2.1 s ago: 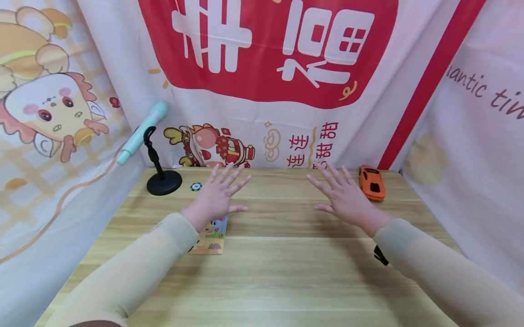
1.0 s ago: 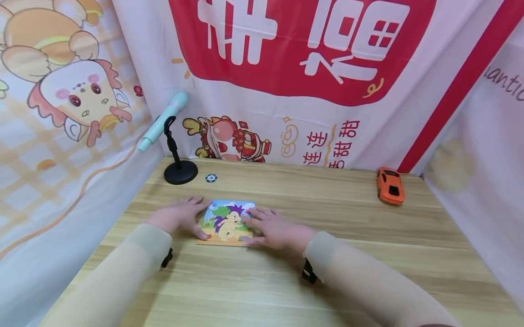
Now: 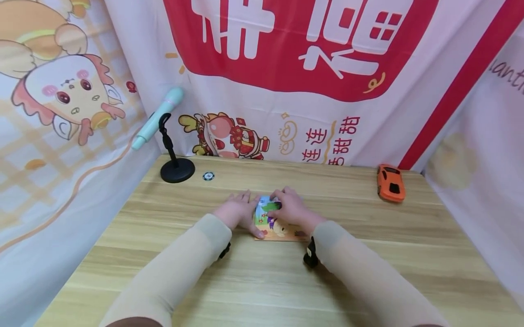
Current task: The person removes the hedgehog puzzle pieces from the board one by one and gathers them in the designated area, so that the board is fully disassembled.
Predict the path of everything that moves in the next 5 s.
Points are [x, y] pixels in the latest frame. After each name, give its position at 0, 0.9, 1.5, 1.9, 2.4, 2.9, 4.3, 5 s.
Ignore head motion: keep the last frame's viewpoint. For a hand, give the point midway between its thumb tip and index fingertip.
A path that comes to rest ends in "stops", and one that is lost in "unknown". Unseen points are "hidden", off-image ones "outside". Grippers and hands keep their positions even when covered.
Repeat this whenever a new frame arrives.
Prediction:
sky and tree corner puzzle piece: [265, 205] [264, 203] [270, 200] [314, 200] [326, 209] hidden [326, 208] [326, 208]
right hand: [264, 207] [261, 204] [271, 194] [313, 194] [323, 203] [299, 198] [268, 206] [272, 203]

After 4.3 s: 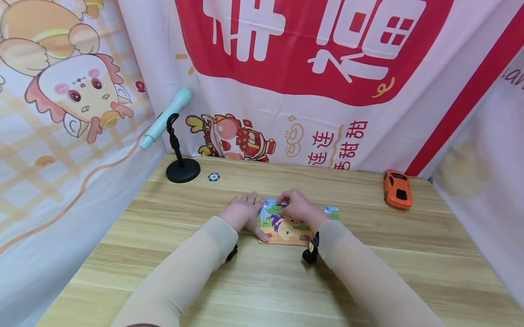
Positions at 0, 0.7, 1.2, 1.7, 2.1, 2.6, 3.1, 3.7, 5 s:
purple spikes and leaves puzzle piece: [282, 207] [283, 206] [286, 206] [286, 206] [290, 203] [341, 197] [363, 216] stops
right hand: [273, 208] [278, 205] [281, 201] [281, 201] [284, 197] [337, 191] [358, 209] [335, 197] [289, 211]

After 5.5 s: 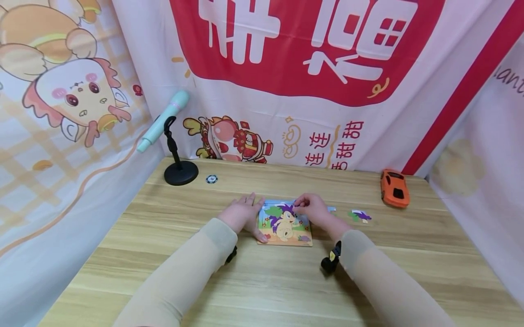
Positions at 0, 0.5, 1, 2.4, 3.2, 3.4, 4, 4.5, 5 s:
butterfly corner puzzle piece: [297, 208] [342, 187] [388, 211] [389, 223] stops
right hand: [290, 207] [335, 193] [378, 214] [293, 205] [268, 218] [268, 218] [271, 213] stops

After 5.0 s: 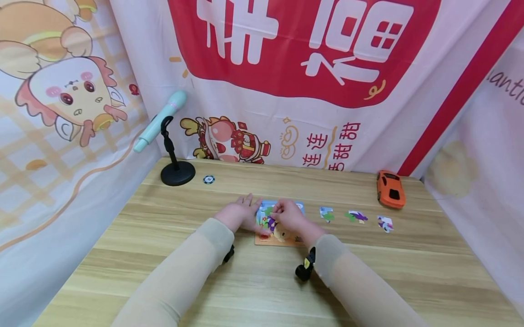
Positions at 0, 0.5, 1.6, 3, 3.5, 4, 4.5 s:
grass and purple spikes puzzle piece: [267, 221] [268, 221] [292, 211] [332, 235] stops
right hand: [268, 213] [268, 213] [293, 206] [294, 216] [271, 225] stops

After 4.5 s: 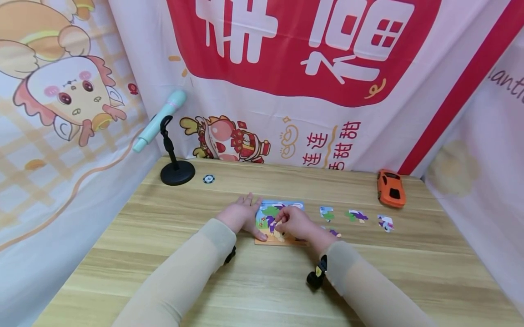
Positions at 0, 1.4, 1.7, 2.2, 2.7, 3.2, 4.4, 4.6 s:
hedgehog body puzzle piece: [279, 223] [296, 213] [344, 212] [361, 236] stops
right hand: [272, 225] [292, 209] [337, 214] [354, 241] [348, 233] [302, 222] [283, 220] [283, 220]

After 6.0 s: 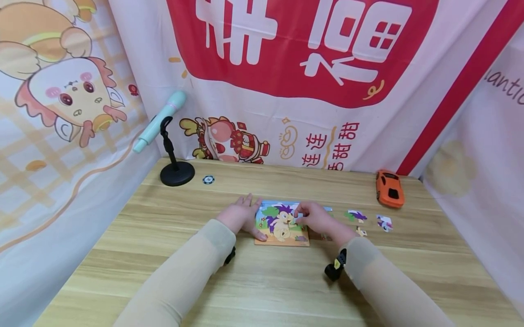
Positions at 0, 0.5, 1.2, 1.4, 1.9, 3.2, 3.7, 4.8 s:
hedgehog snout and grass puzzle piece: [293, 220] [296, 217] [381, 225] [392, 245] [392, 246] [391, 247] [391, 247] hidden
orange ground corner puzzle piece: [264, 235] [264, 235] [264, 235] [264, 235] [264, 235] [264, 234] [264, 230] [328, 234]
right hand: [291, 219] [297, 214] [380, 220] [389, 235] [388, 238] [264, 232] [266, 228] [327, 227]

